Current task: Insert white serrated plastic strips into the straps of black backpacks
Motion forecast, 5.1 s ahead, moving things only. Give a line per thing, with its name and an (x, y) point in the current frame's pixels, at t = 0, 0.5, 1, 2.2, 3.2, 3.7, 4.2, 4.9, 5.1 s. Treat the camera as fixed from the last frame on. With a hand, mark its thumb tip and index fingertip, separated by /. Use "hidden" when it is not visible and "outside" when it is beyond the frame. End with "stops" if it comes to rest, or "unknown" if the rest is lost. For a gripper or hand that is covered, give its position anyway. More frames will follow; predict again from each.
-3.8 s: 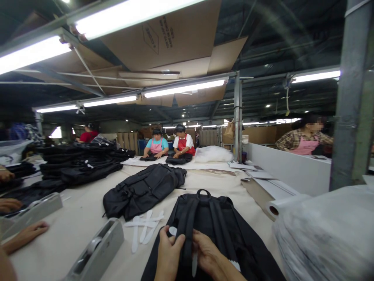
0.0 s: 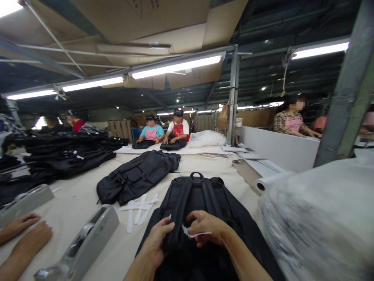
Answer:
white serrated plastic strip: (188, 233) (202, 235) (204, 233) (193, 231) (194, 234) (193, 233) (191, 239) (193, 235) (192, 235)
left hand: (177, 224)/(176, 218) (176, 219)/(172, 211) unknown
right hand: (189, 234)/(185, 224) (199, 238)/(198, 239) (188, 225)/(187, 224) (189, 230)/(191, 234) (178, 219)/(178, 216) (182, 222)/(180, 218) (178, 232)/(179, 230) (180, 229)/(178, 225) (178, 227)/(177, 225)

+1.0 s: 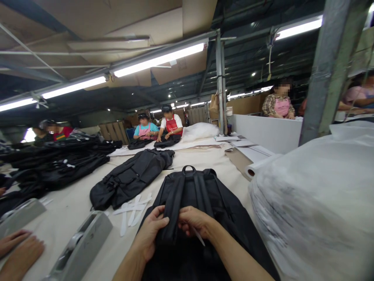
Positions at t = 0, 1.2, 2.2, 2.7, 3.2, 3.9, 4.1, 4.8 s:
white serrated plastic strip: (192, 229) (180, 228) (182, 232) (181, 230) (178, 237) (181, 232) (180, 232) (173, 223)
black backpack shoulder strap: hidden (165, 217) (168, 214) (168, 215) (170, 216) (173, 216) (172, 216) (167, 213)
right hand: (175, 222)/(175, 222) (177, 228)/(179, 231) (165, 218)/(167, 215) (169, 221)/(169, 217) (165, 231)/(167, 229) (166, 228)/(167, 224) (165, 227)/(165, 224) (167, 228)/(168, 225)

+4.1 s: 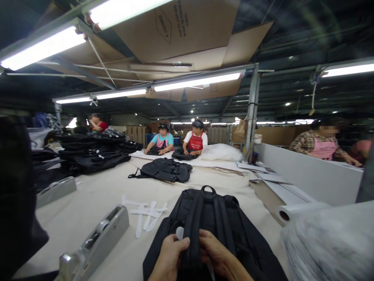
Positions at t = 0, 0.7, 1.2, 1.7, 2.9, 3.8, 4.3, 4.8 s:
white serrated plastic strip: (202, 253) (196, 240) (199, 250) (193, 247) (181, 228) (185, 231) (187, 229) (188, 234)
left hand: (188, 239)/(186, 236) (185, 242)/(187, 232) (184, 245)/(179, 225) (187, 243)/(185, 235) (183, 241)/(186, 230) (183, 246)/(187, 226) (185, 247)/(189, 230) (184, 247)/(188, 237)
right hand: (189, 240)/(187, 238) (190, 243)/(189, 240) (199, 220)/(196, 222) (183, 218)/(181, 221) (185, 225)/(186, 227) (184, 232)/(183, 229) (187, 233)/(184, 223) (186, 228)/(184, 230)

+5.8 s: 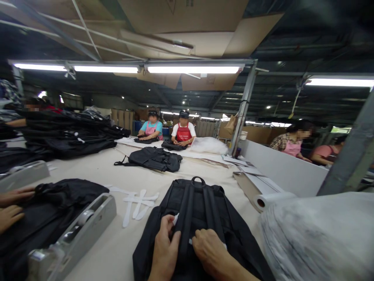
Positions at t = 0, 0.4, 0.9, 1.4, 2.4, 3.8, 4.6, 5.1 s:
white serrated plastic strip: (191, 241) (188, 223) (175, 219) (179, 221) (179, 217) (174, 224) (175, 219) (175, 221)
left hand: (177, 233)/(174, 221) (178, 231)/(175, 220) (177, 226)/(173, 220) (176, 232)/(169, 212) (178, 232)/(179, 222) (176, 228)/(172, 220) (176, 228)/(176, 222) (175, 228)/(173, 217)
right hand: (201, 248)/(195, 247) (194, 215)/(195, 220) (173, 219)/(175, 221) (180, 216)/(178, 219) (181, 212)/(179, 215) (175, 221)/(171, 217) (179, 222)/(173, 213) (177, 221)/(171, 214)

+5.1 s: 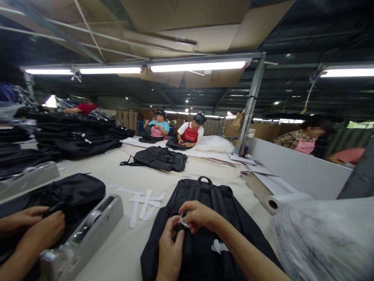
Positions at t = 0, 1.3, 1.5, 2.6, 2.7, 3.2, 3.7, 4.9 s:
white serrated plastic strip: (183, 222) (183, 225) (182, 224) (187, 224) (185, 224) (193, 227) (197, 225) (199, 238)
black backpack shoulder strap: (186, 223) (185, 224) (184, 224) (188, 224) (187, 224) (196, 225) (201, 221) (202, 231)
left hand: (184, 230)/(182, 219) (183, 234)/(184, 228) (183, 232)/(182, 225) (189, 236)/(189, 230) (188, 237)/(187, 224) (191, 222)/(189, 226) (192, 223)/(192, 228) (199, 236)/(198, 222)
right hand: (186, 223)/(179, 215) (186, 221)/(183, 221) (187, 221)/(184, 220) (184, 216)/(180, 214) (182, 216)/(178, 215) (187, 219)/(183, 216) (198, 212)/(199, 221) (216, 249)/(211, 229)

